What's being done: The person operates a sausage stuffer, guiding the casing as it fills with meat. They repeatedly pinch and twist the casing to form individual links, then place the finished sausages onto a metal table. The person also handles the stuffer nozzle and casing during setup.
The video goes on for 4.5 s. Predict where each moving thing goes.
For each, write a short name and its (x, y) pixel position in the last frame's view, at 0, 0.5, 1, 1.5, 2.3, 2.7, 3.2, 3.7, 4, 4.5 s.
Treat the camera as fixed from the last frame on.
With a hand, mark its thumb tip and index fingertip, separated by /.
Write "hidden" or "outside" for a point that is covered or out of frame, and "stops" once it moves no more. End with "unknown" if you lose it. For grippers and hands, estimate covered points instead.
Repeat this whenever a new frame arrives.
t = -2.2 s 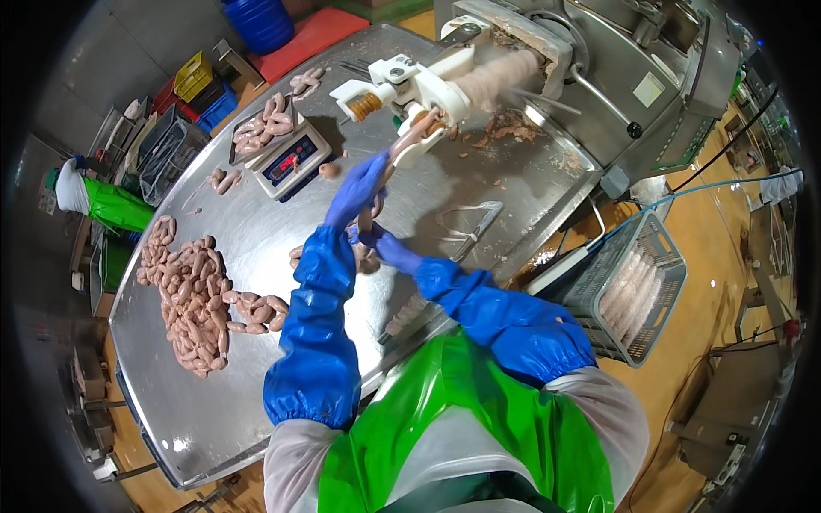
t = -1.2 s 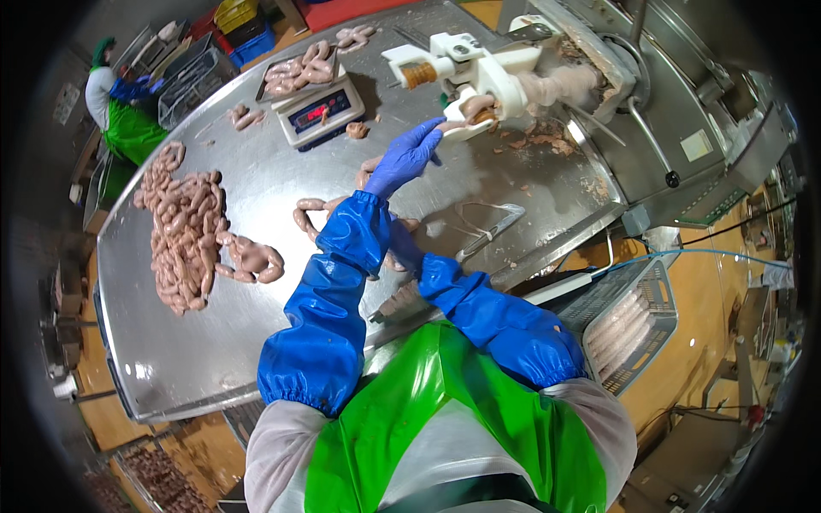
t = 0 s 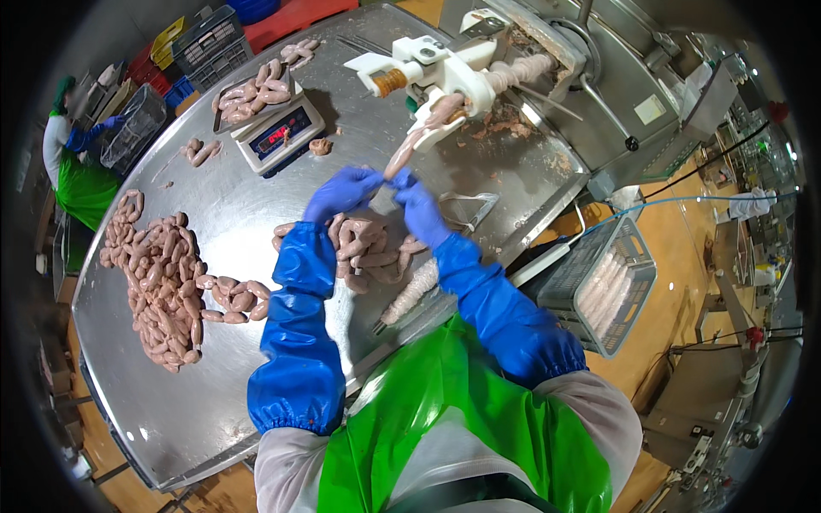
string of sausage links: (369, 237) (372, 236) (379, 224) (360, 235) (370, 220) (362, 223) (361, 230) (360, 233) (377, 227) (372, 214)
left hand: (382, 174)/(384, 178) (396, 159)/(404, 163) (397, 140)/(401, 131) (376, 156)/(378, 146) (387, 145)/(392, 142) (373, 148)/(375, 136) (367, 177)/(361, 171) (370, 188)/(370, 184) (406, 140)/(408, 124) (396, 140)/(400, 131)
right hand: (394, 193)/(385, 173) (397, 194)/(385, 180) (339, 247)/(330, 246) (369, 181)/(353, 184) (375, 206)/(365, 195) (355, 213)/(349, 196) (389, 159)/(369, 165) (409, 150)/(391, 148) (362, 201)/(348, 196) (348, 214)/(336, 207)

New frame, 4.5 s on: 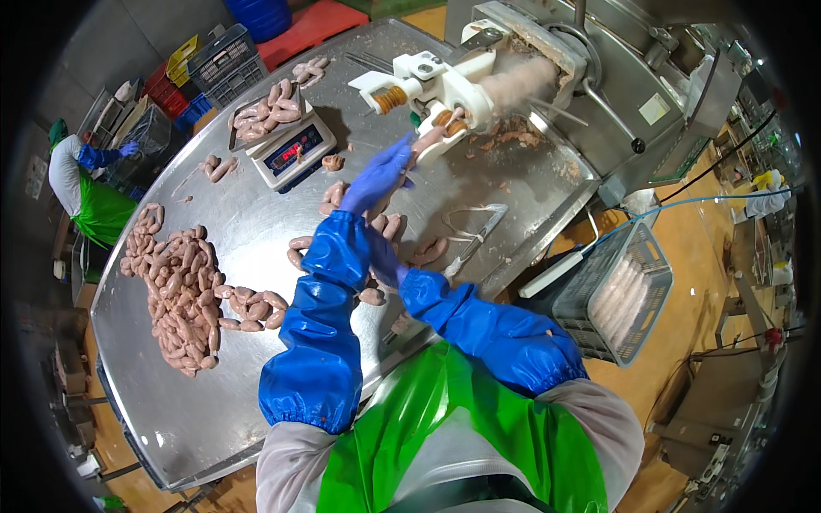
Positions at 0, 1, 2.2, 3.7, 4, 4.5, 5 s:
string of sausage links: (381, 228) (366, 247) (363, 249) (332, 228) (368, 247) (366, 247) (360, 244)
left hand: (402, 156)/(406, 147) (368, 209)/(366, 209) (368, 206)/(363, 203) (414, 158)/(419, 144) (371, 202)/(371, 190) (375, 207)/(382, 203) (393, 180)/(399, 172)
right hand: (358, 229)/(347, 222) (402, 177)/(388, 177) (425, 162)/(405, 163) (357, 231)/(349, 223) (415, 164)/(400, 163) (418, 169)/(406, 166) (380, 225)/(370, 218)

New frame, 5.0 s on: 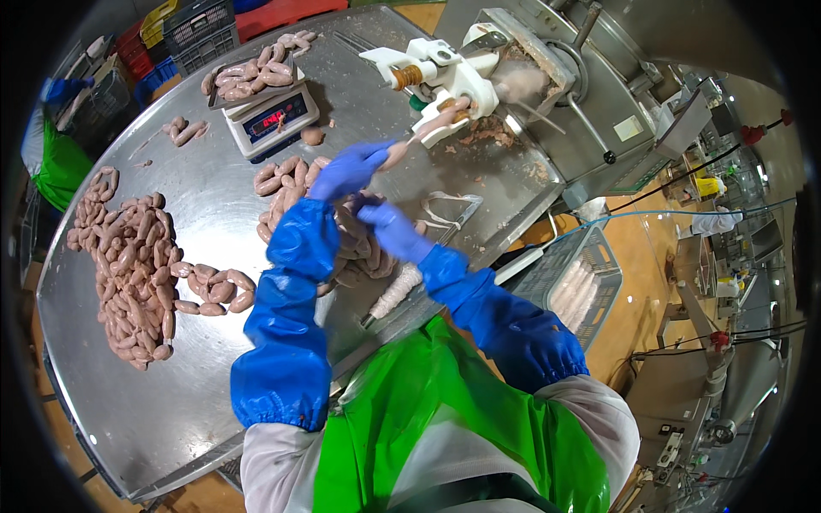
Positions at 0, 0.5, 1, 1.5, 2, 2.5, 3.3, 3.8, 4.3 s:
string of sausage links: (344, 221) (313, 202) (354, 210) (321, 200) (358, 226) (360, 223) (349, 221) (352, 225) (360, 213)
left hand: (389, 158)/(391, 152) (416, 137)/(415, 127) (388, 146)/(378, 131) (466, 117)/(457, 107) (388, 174)/(379, 173) (400, 141)/(403, 133) (343, 153)/(344, 136) (380, 169)/(373, 174) (402, 133)/(402, 124)
right hand: (367, 203)/(356, 195) (364, 225)/(351, 212) (510, 99)/(504, 95) (517, 97)/(508, 96) (419, 160)/(407, 154) (392, 193)/(380, 182) (510, 101)/(500, 99) (491, 98)/(478, 93) (346, 210)/(341, 197)

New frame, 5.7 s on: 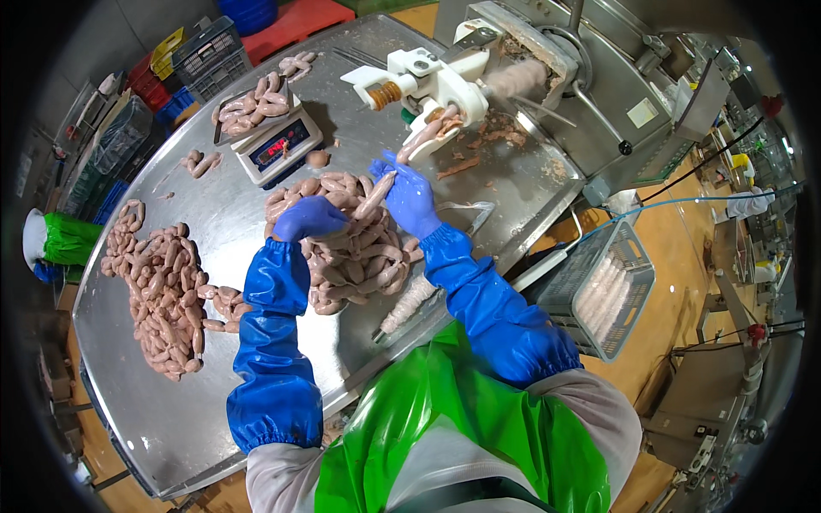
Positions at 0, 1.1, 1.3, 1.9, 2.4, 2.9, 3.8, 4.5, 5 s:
string of sausage links: (353, 244) (352, 247) (315, 223) (299, 226) (346, 248) (346, 239) (336, 216) (337, 226) (359, 232)
left hand: (348, 214)/(345, 205) (345, 206)/(347, 195) (392, 157)/(394, 146) (394, 153)/(391, 146) (374, 157)/(373, 141) (306, 228)/(307, 225) (451, 127)/(441, 107) (416, 120)/(415, 119) (396, 159)/(403, 157)
right hand: (393, 172)/(377, 165) (403, 162)/(385, 160) (353, 218)/(342, 218) (357, 205)/(339, 202) (372, 194)/(359, 192) (512, 93)/(502, 90) (530, 82)/(521, 83) (468, 155)/(459, 146) (321, 269)/(314, 264)

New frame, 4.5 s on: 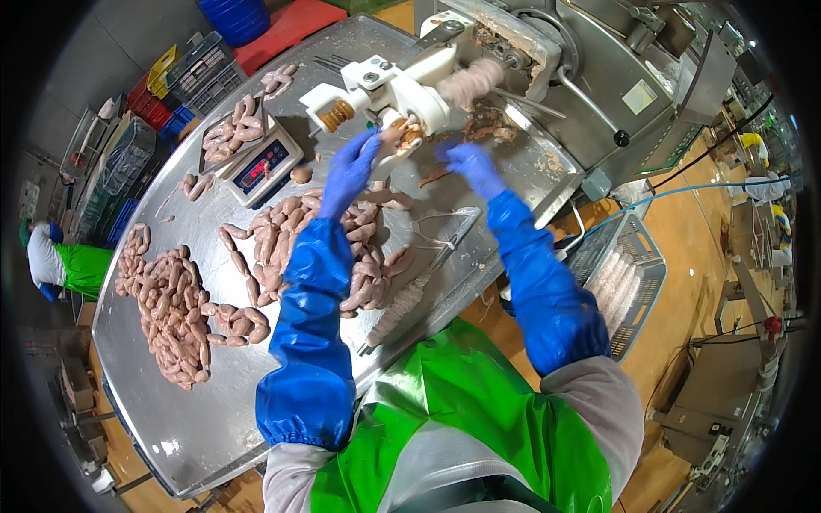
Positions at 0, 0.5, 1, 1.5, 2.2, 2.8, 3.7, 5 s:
string of sausage links: (308, 250) (336, 251) (336, 244) (342, 241) (332, 251) (338, 258) (310, 235) (328, 260)
left hand: (377, 135)/(379, 131) (360, 177)/(372, 172) (356, 169)/(370, 164) (345, 172)/(347, 168) (343, 189)/(348, 175) (329, 204)/(334, 189) (415, 134)/(402, 117) (299, 239)/(301, 229)
right hand: (446, 160)/(437, 151) (305, 287)/(300, 282) (320, 245)/(307, 243) (308, 240)/(301, 234) (332, 235)/(317, 233) (408, 172)/(401, 168) (495, 82)/(483, 85) (366, 179)/(351, 178)

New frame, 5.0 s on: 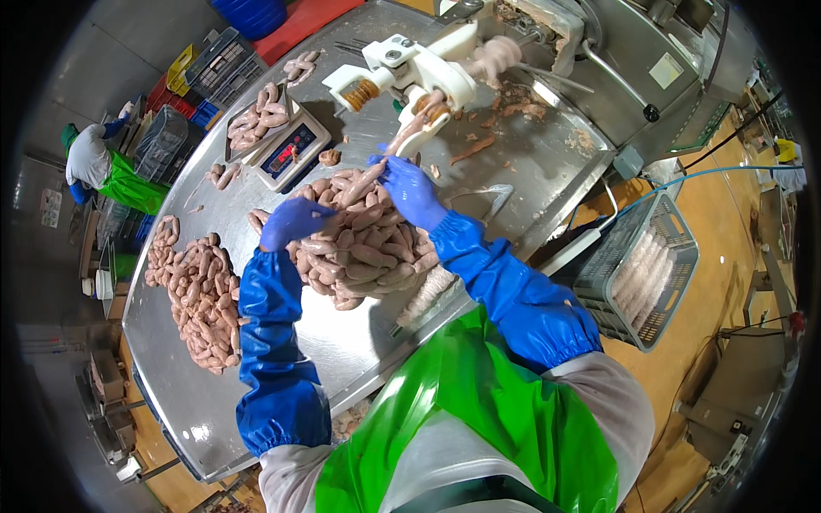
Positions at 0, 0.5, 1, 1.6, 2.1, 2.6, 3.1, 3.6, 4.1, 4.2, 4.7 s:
string of sausage links: (359, 240) (360, 241) (361, 240) (368, 243) (365, 239) (350, 232) (329, 225) (364, 235) (363, 237) (370, 214) (374, 226)
left hand: (329, 220)/(331, 210) (337, 208)/(336, 205) (342, 207)/(340, 211) (345, 214)/(335, 206) (339, 210)/(347, 208) (269, 248)/(268, 238) (445, 111)/(431, 87) (363, 162)/(362, 143) (354, 184)/(351, 170) (380, 139)/(376, 120) (356, 189)/(346, 163)
right hand: (395, 157)/(379, 157) (386, 162)/(372, 155) (393, 160)/(377, 160) (386, 162)/(371, 162) (488, 102)/(479, 102) (510, 57)/(500, 62) (506, 69)/(490, 71) (385, 173)/(367, 175) (360, 184)/(348, 186) (342, 225)/(338, 226) (559, 267)/(551, 267)

